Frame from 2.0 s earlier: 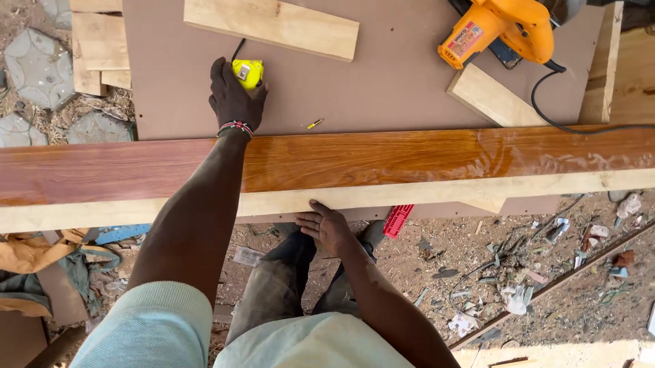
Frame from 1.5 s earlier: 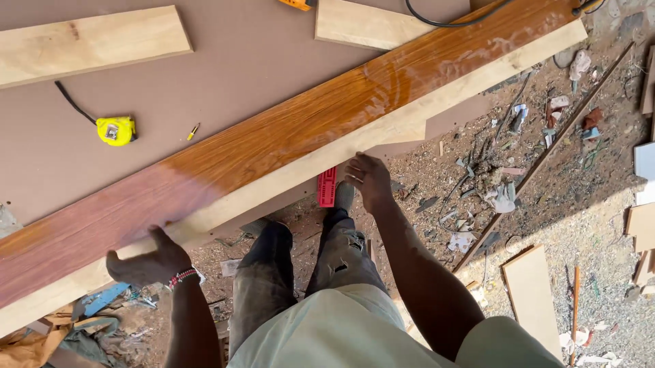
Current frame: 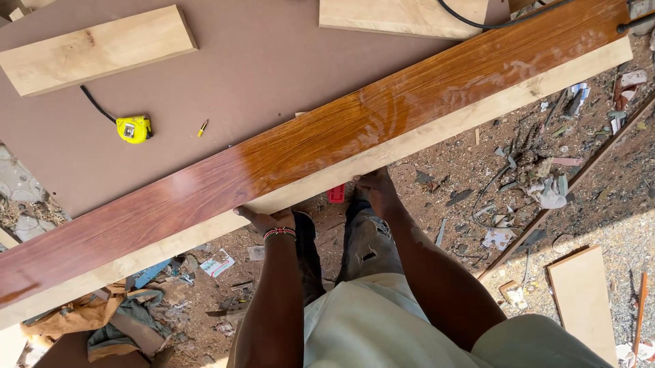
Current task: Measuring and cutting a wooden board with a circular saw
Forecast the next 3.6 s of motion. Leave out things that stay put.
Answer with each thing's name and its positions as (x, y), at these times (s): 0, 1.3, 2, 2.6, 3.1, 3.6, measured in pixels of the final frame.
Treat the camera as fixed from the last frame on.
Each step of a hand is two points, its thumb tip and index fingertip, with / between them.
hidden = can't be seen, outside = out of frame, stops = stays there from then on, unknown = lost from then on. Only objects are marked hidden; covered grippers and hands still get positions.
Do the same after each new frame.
long glossy brown board clamped to a pale plank: (292, 162) (289, 160) (327, 150) (326, 142) (317, 150) (308, 156)
try square with red handle: (336, 193) (317, 30) (307, 31) stops
left hand: (232, 208)/(250, 194) (229, 199)/(258, 190) (230, 212)/(253, 204) (231, 214)/(253, 194) (236, 214)/(279, 209) (241, 211)/(275, 206)
right hand: (357, 175)/(363, 159) (310, 53)/(313, 55) (431, 118)/(421, 110) (430, 118)/(420, 114) (422, 124)/(406, 128) (419, 123)/(401, 139)

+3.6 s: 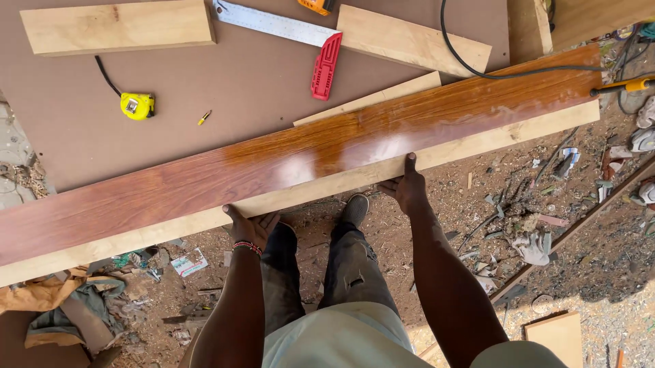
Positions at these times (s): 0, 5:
long glossy brown board clamped to a pale plank: (302, 166) (380, 187)

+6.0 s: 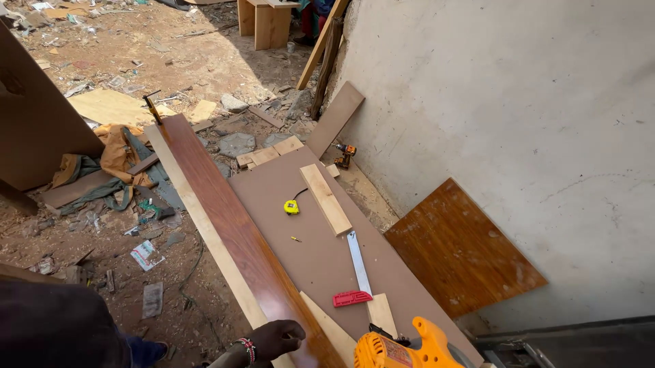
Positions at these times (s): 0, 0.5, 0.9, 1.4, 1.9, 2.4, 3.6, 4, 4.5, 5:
orange circular saw: outside outside outside outside outside outside outside outside outside (421, 338)
left hand: (298, 347)/(302, 343) outside outside outside outside outside outside outside outside outside

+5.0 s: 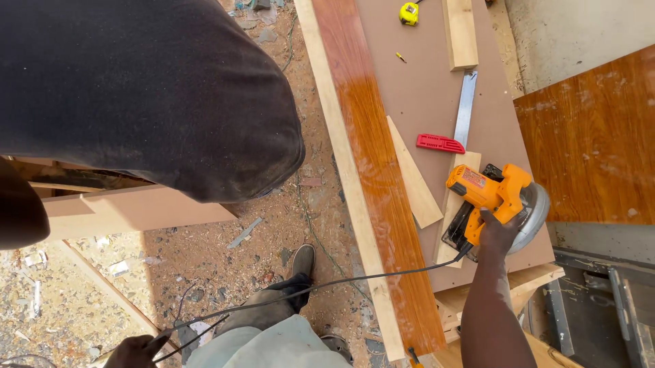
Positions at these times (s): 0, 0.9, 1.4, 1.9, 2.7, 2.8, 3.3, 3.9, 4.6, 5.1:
orange circular saw: (496, 204) (483, 227) stops
black power cord with plug: (307, 289) outside outside outside outside outside outside outside outside outside
left hand: (153, 337)/(160, 353) outside outside outside outside outside outside outside outside outside
right hand: (484, 207)/(512, 204) outside unknown

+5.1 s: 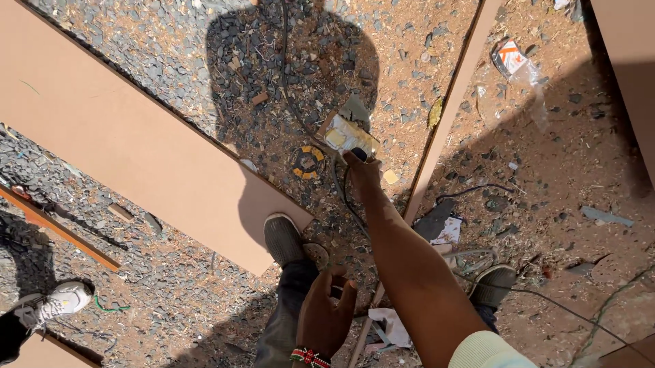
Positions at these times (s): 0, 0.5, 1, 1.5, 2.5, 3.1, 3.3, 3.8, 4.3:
black power cord with plug: (348, 199) (398, 231) (515, 257) (559, 292) outside outside stops
white and yellow extension socket: (348, 138) (421, 157) (541, 229) (526, 228) (526, 228) (526, 228) (526, 228) hidden hidden
left hand: (352, 281)/(346, 272) (380, 290)/(373, 285) (390, 292)/(376, 287) (385, 310)/(373, 305) outside outside outside outside unknown
right hand: (345, 153)/(374, 162) (417, 177)/(431, 191) (536, 236)/(553, 265) (515, 253)/(525, 262) outside outside outside outside outside

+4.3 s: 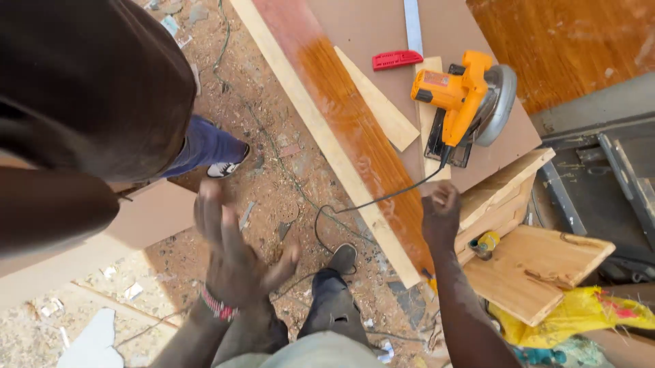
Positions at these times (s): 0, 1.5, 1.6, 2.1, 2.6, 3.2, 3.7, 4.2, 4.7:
long glossy brown board clamped to a pale plank: (338, 128) (338, 128) (338, 128) (338, 128) (338, 128) (351, 173) stops
orange circular saw: (463, 102) (366, 308) (358, 325) (376, 362) outside (421, 330) (420, 327) (416, 328) (414, 332)
left hand: (304, 256)/(239, 220) (314, 193)/(312, 186) (324, 180)/(324, 175) (409, 252)/(432, 225) (447, 309)/(482, 292) (420, 189)/(411, 166) (414, 191)/(407, 170) stops
right hand: (428, 195)/(444, 188) outside/(358, 361) outside outside outside outside/(421, 362) outside/(420, 360) outside/(423, 366) outside

